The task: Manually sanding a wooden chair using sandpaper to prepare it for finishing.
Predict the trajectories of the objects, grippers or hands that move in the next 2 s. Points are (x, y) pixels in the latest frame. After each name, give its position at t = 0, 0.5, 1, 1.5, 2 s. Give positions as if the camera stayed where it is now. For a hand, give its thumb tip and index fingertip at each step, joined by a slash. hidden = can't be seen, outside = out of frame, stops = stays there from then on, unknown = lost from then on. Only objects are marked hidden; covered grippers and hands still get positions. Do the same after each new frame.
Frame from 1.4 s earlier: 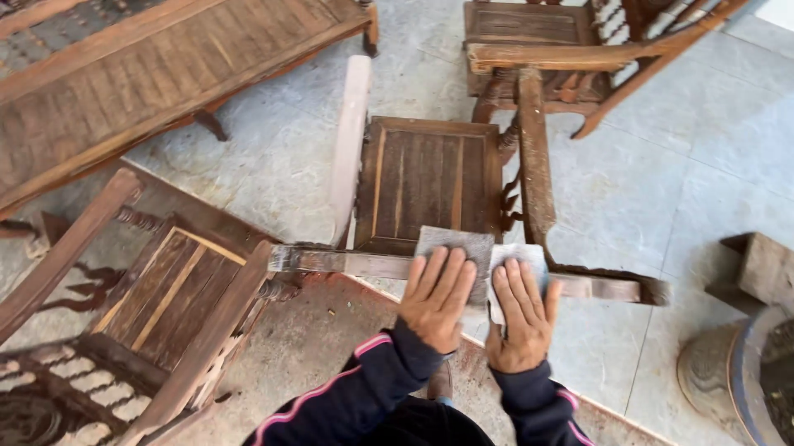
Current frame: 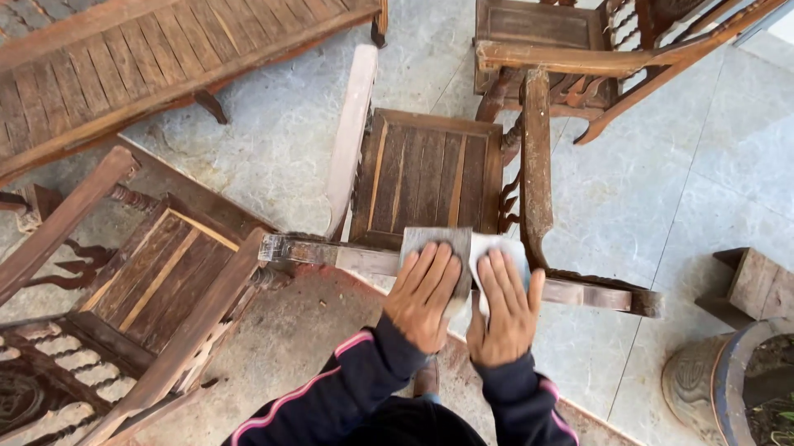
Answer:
gray sandpaper sheet: (437, 254) (411, 259) (400, 268) (418, 267) (426, 255)
white and blue sandpaper sheet: (499, 265) (499, 271) (507, 284) (499, 281) (499, 279)
left hand: (450, 303)/(450, 263) (411, 302)/(414, 266) (422, 316)/(413, 275) (435, 315)/(437, 274) (417, 294)/(432, 258)
right hand: (480, 298)/(484, 260) (490, 307)/(495, 275) (495, 316)/(495, 282) (484, 313)/(483, 278) (512, 315)/(500, 277)

